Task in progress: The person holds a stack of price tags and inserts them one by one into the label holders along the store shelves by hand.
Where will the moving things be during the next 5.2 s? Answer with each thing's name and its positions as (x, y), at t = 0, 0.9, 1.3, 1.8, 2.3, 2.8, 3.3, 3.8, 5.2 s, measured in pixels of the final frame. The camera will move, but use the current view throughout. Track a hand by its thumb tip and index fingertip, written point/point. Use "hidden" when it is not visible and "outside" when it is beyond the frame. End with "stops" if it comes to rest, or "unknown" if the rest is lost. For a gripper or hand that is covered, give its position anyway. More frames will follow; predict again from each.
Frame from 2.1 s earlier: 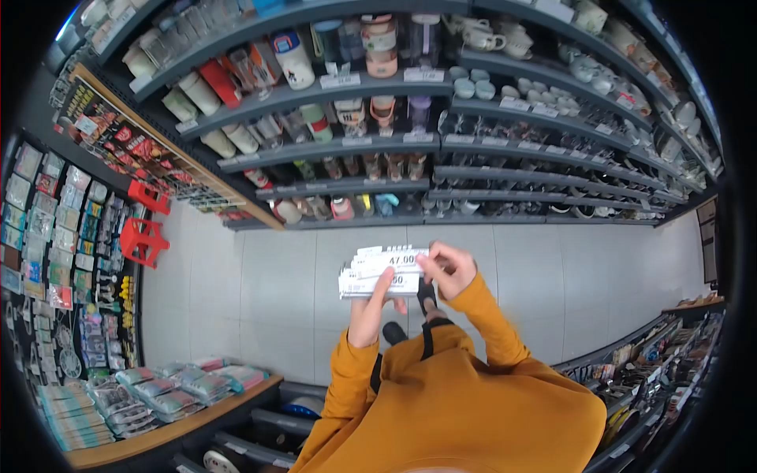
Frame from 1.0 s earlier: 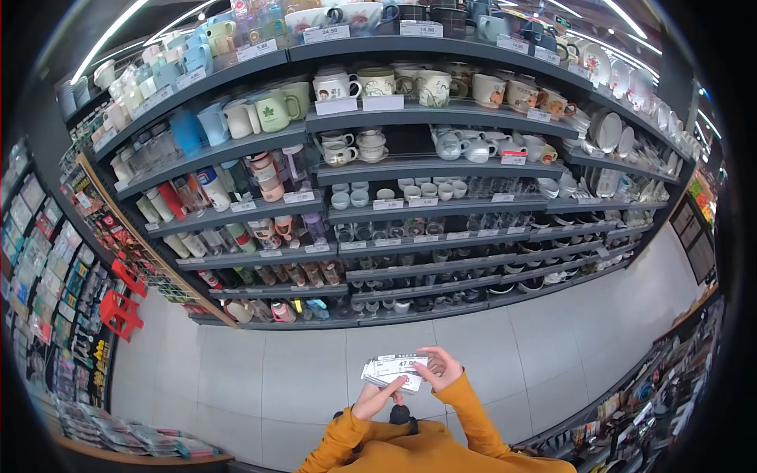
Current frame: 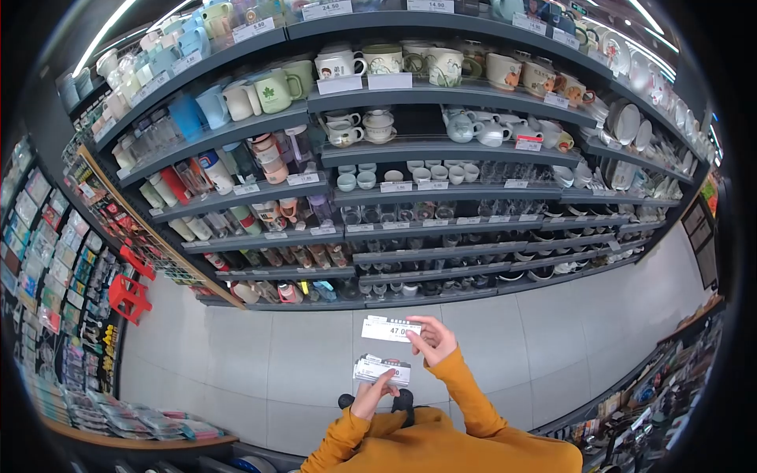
stack of white price tags: (382, 371) (388, 364) (375, 348) (307, 307) (227, 270) (227, 256) (225, 252) (225, 256) (315, 291)
47.00 price tag: (392, 330) (401, 316) (389, 304) (321, 270) (268, 176) (272, 178) (271, 175) (269, 177) (273, 184)
4.50 price tag: hidden hidden hidden hidden (228, 271) (228, 257) (225, 253) (226, 256) (328, 282)
left hand: (391, 373)/(396, 366) (398, 365)/(403, 358) (384, 348)/(391, 342) (313, 306)/(320, 302) (230, 267)/(238, 265) (228, 254)/(236, 253) (225, 250)/(234, 249) (226, 253)/(234, 254) (331, 287)/(336, 284)
right hand: (409, 336)/(408, 320) (418, 326)/(420, 307) (402, 310)/(406, 292) (327, 273)/(330, 259) (273, 174)/(275, 171) (274, 172)/(277, 172) (273, 168)/(275, 167) (271, 171)/(274, 170) (353, 281)/(357, 279)

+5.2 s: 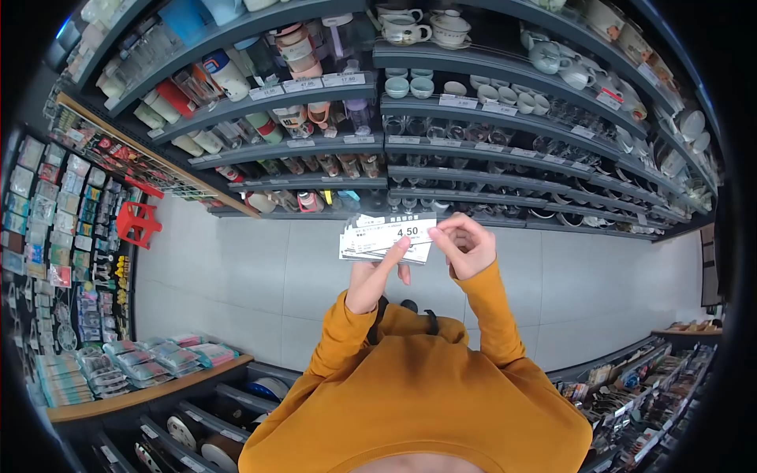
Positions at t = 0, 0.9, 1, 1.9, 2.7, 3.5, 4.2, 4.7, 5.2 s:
stack of white price tags: (378, 244) (437, 283) (436, 283) (403, 273) (231, 199) (212, 175) (210, 183) (205, 185) (212, 190)
4.50 price tag: (396, 232) (456, 254) (456, 253) (424, 254) (250, 112) (198, 59) (206, 12) (209, 23) (213, 27)
79.00 price tag: hidden hidden hidden hidden (233, 200) (213, 176) (211, 184) (206, 186) (214, 189)
left hand: (402, 241)/(407, 236) (452, 281)/(459, 270) (450, 284)/(457, 273) (415, 273)/(422, 270) (233, 195)/(244, 191) (209, 178)/(224, 170) (207, 187)/(221, 180) (203, 189)/(216, 181) (212, 191)/(223, 187)
right hand: (431, 234)/(436, 232) (478, 263)/(485, 264) (477, 264)/(484, 264) (442, 263)/(448, 262) (251, 117)/(256, 94) (194, 59)/(199, 44) (207, 9)/(209, 1) (209, 14)/(212, 10) (234, 161)/(241, 157)

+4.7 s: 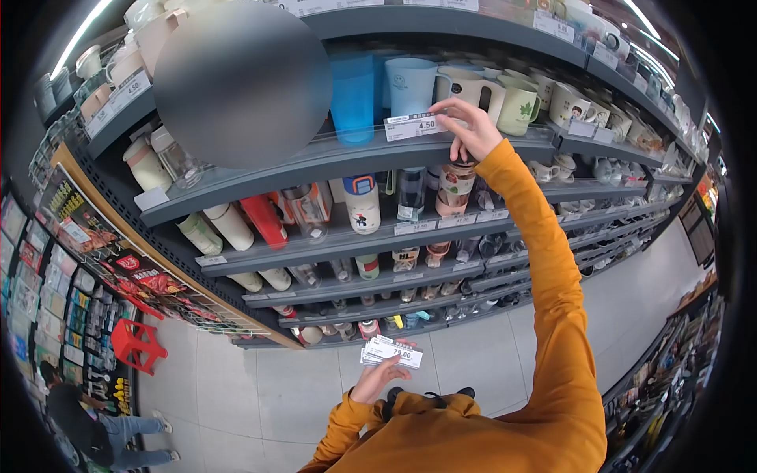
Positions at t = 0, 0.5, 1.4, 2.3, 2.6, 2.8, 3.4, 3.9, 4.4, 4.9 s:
stack of white price tags: (392, 352) (398, 356) (526, 390) (581, 395) (585, 394) (586, 394) (575, 400) (531, 389) (394, 344) (352, 338)
79.00 price tag: (394, 354) (402, 355) (530, 373) (634, 311) (636, 312) (636, 311) (597, 334) (546, 315) (400, 229) (365, 226)
38.50 price tag: hidden hidden hidden (582, 396) (586, 395) (587, 395) (576, 400) (533, 389) (397, 344) (355, 338)
left hand: (396, 358)/(405, 345) (407, 358)/(411, 350) (540, 388)/(535, 382) (590, 394)/(586, 387) (594, 392)/(590, 384) (595, 394)/(591, 385) (584, 399)/(580, 389) (541, 389)/(537, 378) (400, 346)/(406, 344) (359, 339)/(364, 336)
right hand: (442, 118)/(435, 110) (440, 318)/(441, 313) (551, 372)/(554, 373) (652, 319)/(648, 319) (654, 320)/(651, 321) (653, 319)/(650, 320) (619, 338)/(616, 329) (574, 321)/(571, 309) (424, 230)/(420, 225) (383, 223)/(381, 219)

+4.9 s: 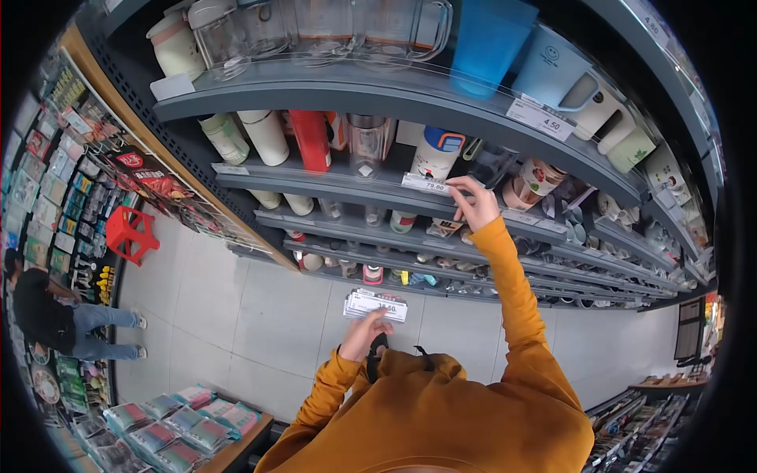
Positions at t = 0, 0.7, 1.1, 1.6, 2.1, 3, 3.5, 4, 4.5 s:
stack of white price tags: (375, 306) (381, 301) (413, 307) (476, 377) (502, 440) (489, 460) (487, 459) (473, 457) (442, 464)
38.50 price tag: (377, 307) (384, 301) (416, 305) (501, 355) (568, 409) (572, 419) (581, 417) (595, 406) (596, 405)
53.80 price tag: hidden hidden hidden (480, 378) (502, 441) (491, 460) (489, 458) (475, 456) (444, 463)
left hand: (382, 311)/(387, 307) (386, 307)/(391, 303) (424, 312)/(428, 304) (487, 380)/(487, 368) (510, 442)/(510, 427) (497, 462)/(496, 448) (496, 460)/(495, 446) (481, 457)/(479, 443) (451, 463)/(445, 448)
right hand: (453, 192)/(451, 185) (458, 216)/(457, 199) (448, 306)/(451, 303) (523, 360)/(520, 357) (583, 409)/(578, 408) (581, 424)/(578, 419) (588, 423)/(586, 417) (601, 415)/(598, 409) (602, 414)/(599, 408)

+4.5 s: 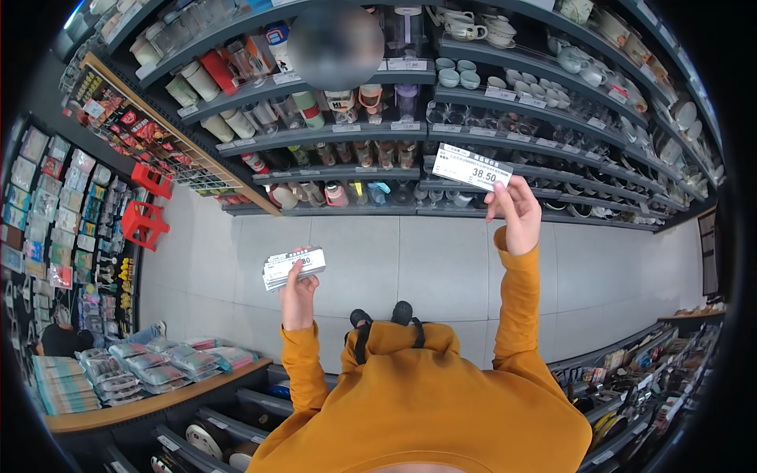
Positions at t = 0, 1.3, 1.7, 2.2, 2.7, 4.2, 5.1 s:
stack of white price tags: (293, 267) (214, 266) (172, 244) (178, 215) (184, 163) (164, 204) (198, 224)
38.50 price tag: (472, 168) (327, 151) (235, 153) (254, 137) (266, 135) stops
53.80 price tag: (296, 266) (220, 265) (180, 246) (186, 219) (190, 168) (174, 202) (210, 218)
left hand: (298, 263)/(298, 250) (215, 261)/(219, 252) (172, 241)/(178, 233) (178, 211)/(185, 207) (185, 159)/(190, 156) (166, 204)/(173, 198) (202, 228)/(211, 221)
right hand: (499, 185)/(491, 181) (348, 162)/(346, 158) (243, 161)/(246, 160) (259, 138)/(263, 133) (271, 131)/(274, 130) (247, 203)/(253, 197) (208, 220)/(211, 210)

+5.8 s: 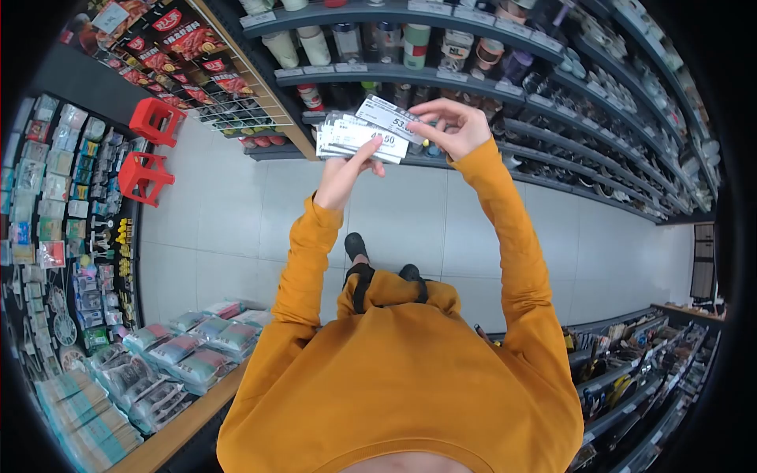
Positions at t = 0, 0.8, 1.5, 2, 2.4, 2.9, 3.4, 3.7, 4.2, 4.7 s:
stack of white price tags: (361, 141) (237, 98) (228, 86) (231, 88) (230, 76) (340, 91) (442, 148) (457, 165) (435, 173) (406, 161)
53.80 price tag: (390, 119) outside outside (293, 6) stops
47.50 price tag: (369, 140) (241, 96) (232, 81) (234, 85) (235, 70) (354, 82) (459, 139) (473, 155) (461, 152) (430, 138)
left hand: (376, 142)/(381, 136) (237, 93)/(252, 86) (229, 83)/(237, 82) (232, 85)/(241, 86) (232, 72)/(241, 73) (357, 88)/(366, 87) (460, 150)/(463, 145) (476, 168)/(478, 163) (451, 171)/(455, 164) (423, 160)/(430, 152)
right hand: (412, 129)/(412, 113) outside outside outside (269, 11)/(269, 9) (389, 80)/(396, 80) (510, 151)/(503, 149) (510, 165)/(508, 159) (499, 160)/(498, 137) (467, 154)/(466, 119)

